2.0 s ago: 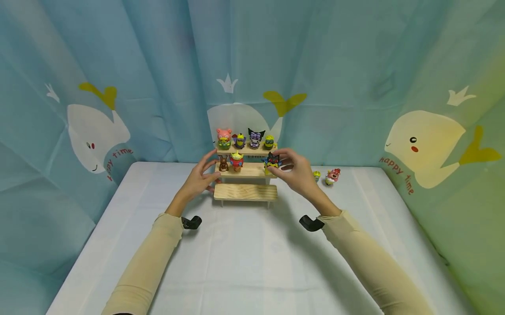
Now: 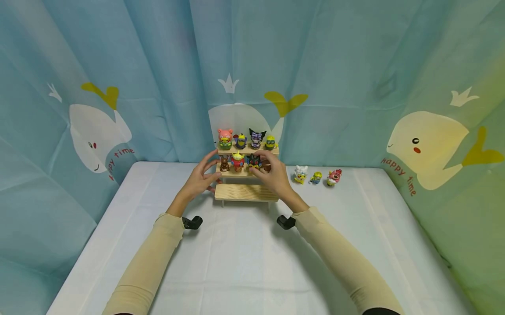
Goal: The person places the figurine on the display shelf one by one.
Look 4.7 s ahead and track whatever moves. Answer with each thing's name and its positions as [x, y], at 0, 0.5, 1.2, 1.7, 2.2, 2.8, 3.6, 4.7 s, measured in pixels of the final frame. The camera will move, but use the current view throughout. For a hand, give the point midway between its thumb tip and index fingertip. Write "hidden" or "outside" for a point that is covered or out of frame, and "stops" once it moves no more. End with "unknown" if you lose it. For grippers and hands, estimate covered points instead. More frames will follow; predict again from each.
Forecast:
right hand: [261, 162] [271, 163] [314, 165] [343, 166] [349, 168] [346, 174] [345, 175] [349, 173]

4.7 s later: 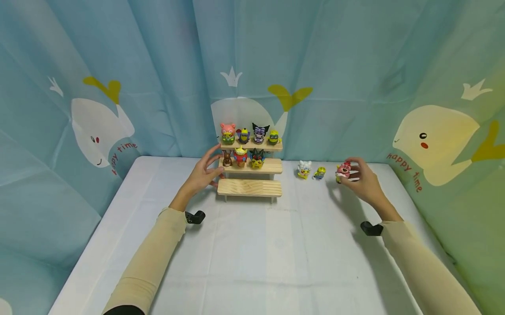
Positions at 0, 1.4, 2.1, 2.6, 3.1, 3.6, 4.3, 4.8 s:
pink bear figurine: [343, 171] [314, 155] [287, 155] [278, 156] stops
right hand: [353, 169] [324, 154] [297, 151] [289, 152] stops

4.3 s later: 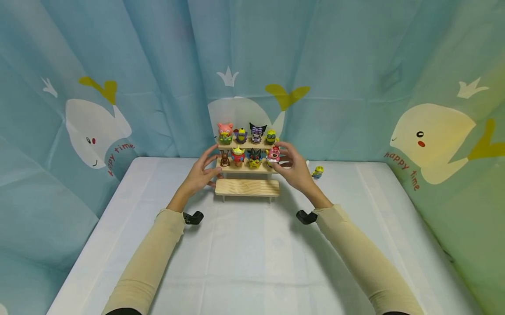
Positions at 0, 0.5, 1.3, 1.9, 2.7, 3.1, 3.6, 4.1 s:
right hand: [283, 154] [283, 154] [300, 156] [328, 161] [330, 167] stops

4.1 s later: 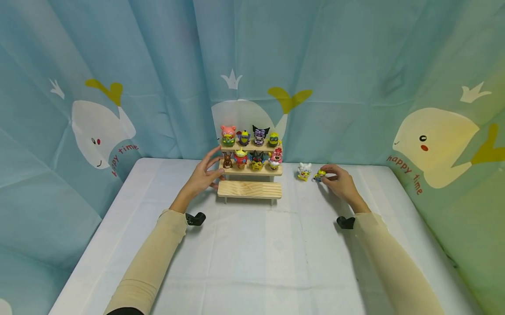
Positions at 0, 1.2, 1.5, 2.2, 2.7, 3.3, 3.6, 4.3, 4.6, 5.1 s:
small green alien figurine in blue-gray outfit: [320, 176] [336, 183] [334, 184] [299, 179] [266, 180] [241, 185] stops
right hand: [331, 173] [347, 182] [346, 183] [310, 179] [278, 178] [251, 182] stops

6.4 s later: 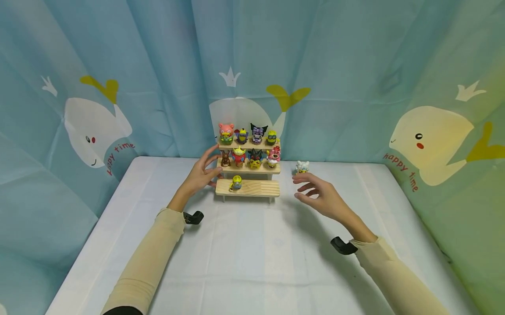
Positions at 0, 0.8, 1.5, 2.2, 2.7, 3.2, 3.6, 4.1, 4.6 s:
right hand: [303, 187] [308, 186] [317, 170] [314, 165] [312, 167] [312, 167] [311, 167] [312, 169] [319, 168]

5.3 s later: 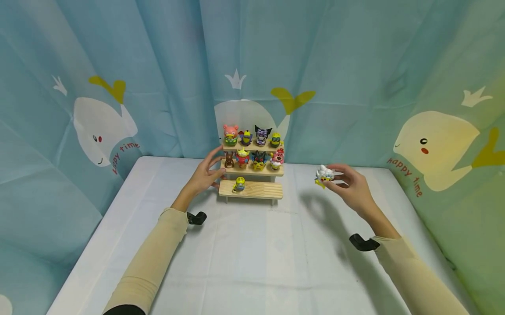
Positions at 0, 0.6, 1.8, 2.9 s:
yellow figurine with white hood: [324, 176] [312, 179] [262, 182] [256, 183]
right hand: [335, 175] [324, 179] [273, 181] [266, 183]

